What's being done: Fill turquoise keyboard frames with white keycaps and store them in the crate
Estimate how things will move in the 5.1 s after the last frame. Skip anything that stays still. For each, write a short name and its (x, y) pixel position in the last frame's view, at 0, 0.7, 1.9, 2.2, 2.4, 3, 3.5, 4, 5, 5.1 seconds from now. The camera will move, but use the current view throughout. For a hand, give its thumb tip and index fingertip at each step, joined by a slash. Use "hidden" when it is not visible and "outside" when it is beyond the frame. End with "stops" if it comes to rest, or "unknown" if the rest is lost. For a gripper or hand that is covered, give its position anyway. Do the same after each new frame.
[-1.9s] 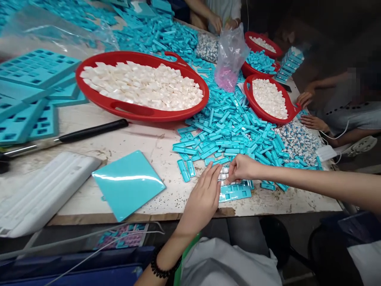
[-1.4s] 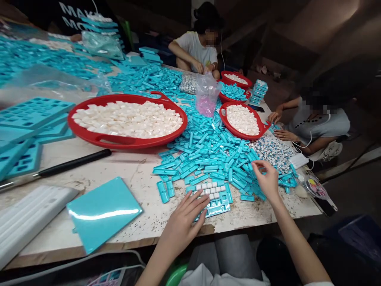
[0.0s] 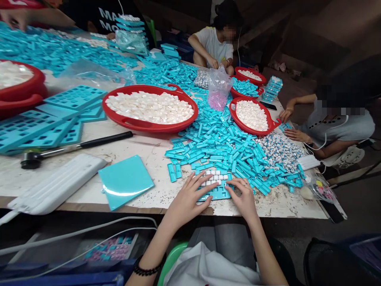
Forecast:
long turquoise keycap: hidden hidden (227, 189) (228, 190) (227, 189) (224, 188) (230, 183) stops
left hand: (209, 196)/(220, 183) (186, 168)/(190, 163) (226, 185)/(230, 173) (229, 188)/(230, 177) (230, 195)/(229, 178) (228, 193)/(228, 180) (218, 194)/(222, 184) (220, 202)/(231, 188) (220, 203)/(229, 183) (221, 203)/(228, 181)
right hand: (227, 186)/(225, 184) (227, 187)/(224, 183) (227, 196)/(227, 186) (228, 199)/(227, 189) (227, 199)/(227, 191) (228, 199)/(225, 192) (232, 189)/(231, 180) (229, 190)/(227, 180) stops

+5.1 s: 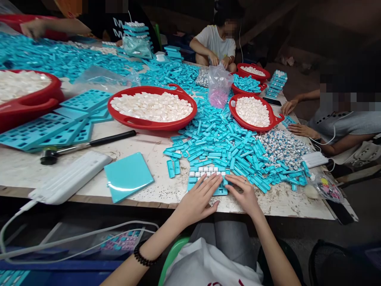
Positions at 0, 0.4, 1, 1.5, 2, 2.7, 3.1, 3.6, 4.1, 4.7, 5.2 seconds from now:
left hand: (218, 199)/(224, 178) (218, 201)/(226, 181) (220, 199)/(225, 184) (217, 200)/(225, 186) (224, 202)/(227, 184) (218, 198)/(227, 183) (216, 198)/(226, 183) (212, 197)/(225, 184) (216, 198)/(224, 187) (217, 199)/(229, 181) (220, 204)/(228, 182)
right hand: (227, 185)/(224, 177) (227, 187)/(222, 179) (230, 189)/(221, 178) (235, 191)/(222, 177) (238, 194)/(222, 178) (271, 151)/(269, 148) (271, 150)/(270, 149) (266, 152)/(264, 150) stops

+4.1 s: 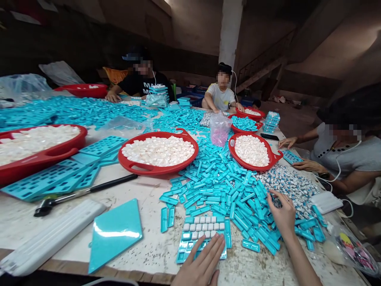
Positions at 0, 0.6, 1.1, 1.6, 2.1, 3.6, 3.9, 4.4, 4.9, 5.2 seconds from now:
small blue key switch: (276, 200) (275, 201) (276, 201) (276, 200) (275, 199) (271, 200) (261, 202) (228, 236) (220, 242) hidden
left hand: (215, 264)/(225, 245) (217, 265)/(230, 239) (220, 274)/(229, 240) (219, 278)/(229, 243) (221, 277)/(229, 241) (220, 276)/(227, 242) (204, 260)/(210, 231) (199, 255)/(201, 224) (185, 244)/(185, 213) (164, 210)/(161, 191)
right hand: (269, 195)/(268, 192) (269, 196)/(268, 192) (270, 195)/(269, 191) (270, 195)/(269, 191) (270, 195)/(270, 191) (268, 196)/(266, 194) (258, 201)/(256, 199) (225, 238)/(223, 237) (220, 243)/(218, 242) (221, 244)/(217, 245)

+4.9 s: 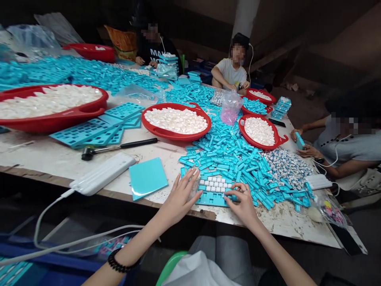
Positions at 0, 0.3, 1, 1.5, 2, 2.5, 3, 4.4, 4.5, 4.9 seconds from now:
white keycap: hidden hidden hidden hidden (215, 158) (230, 190) (232, 189) (223, 194) stops
left hand: (201, 192)/(202, 171) (186, 166)/(182, 152) (177, 129)/(178, 131) (180, 128)/(180, 131) (214, 155)/(212, 159) (233, 191)/(231, 191) (212, 195)/(212, 203) (219, 207)/(227, 195) (219, 207)/(228, 195) (216, 205)/(228, 195)
right hand: (227, 196)/(225, 196) (227, 197)/(225, 198) (227, 198)/(225, 197) (227, 198)/(224, 195) (230, 189)/(228, 180) (232, 193)/(231, 190) (234, 192)/(232, 188) (231, 203)/(222, 194) (232, 203)/(222, 194) (232, 206)/(222, 194)

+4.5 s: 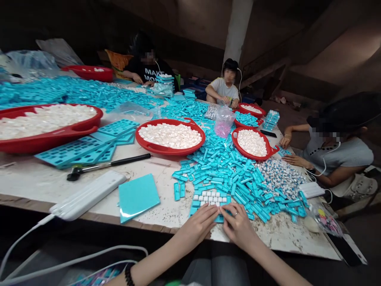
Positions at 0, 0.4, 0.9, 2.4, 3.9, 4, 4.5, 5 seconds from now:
left hand: (214, 223)/(222, 209) (210, 221)/(222, 209) (215, 227)/(222, 211) (215, 221)/(225, 210) (216, 222)/(217, 191) stops
right hand: (227, 218)/(217, 209) (227, 222)/(217, 209) (223, 229)/(218, 211) (247, 216)/(240, 212) (267, 191)/(269, 193) (266, 190)/(268, 191) stops

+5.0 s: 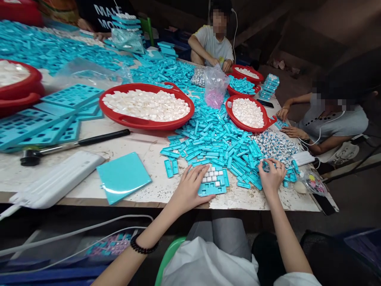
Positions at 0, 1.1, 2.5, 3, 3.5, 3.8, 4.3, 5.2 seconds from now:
white keycap: hidden hidden hidden hidden (187, 137) (214, 180) stops
left hand: (214, 194)/(211, 166) (213, 193)/(212, 167) (175, 142)/(173, 136) (160, 115)/(159, 115) (190, 137)/(190, 137) (216, 182)/(215, 182) (208, 193)/(213, 181) (205, 197)/(217, 182)
right hand: (263, 162)/(263, 161) (211, 187)/(207, 187) (214, 184)/(211, 186) (215, 186)/(211, 185) (220, 182)/(218, 178) (216, 185)/(213, 181) (216, 183)/(215, 181) (216, 188)/(210, 183)

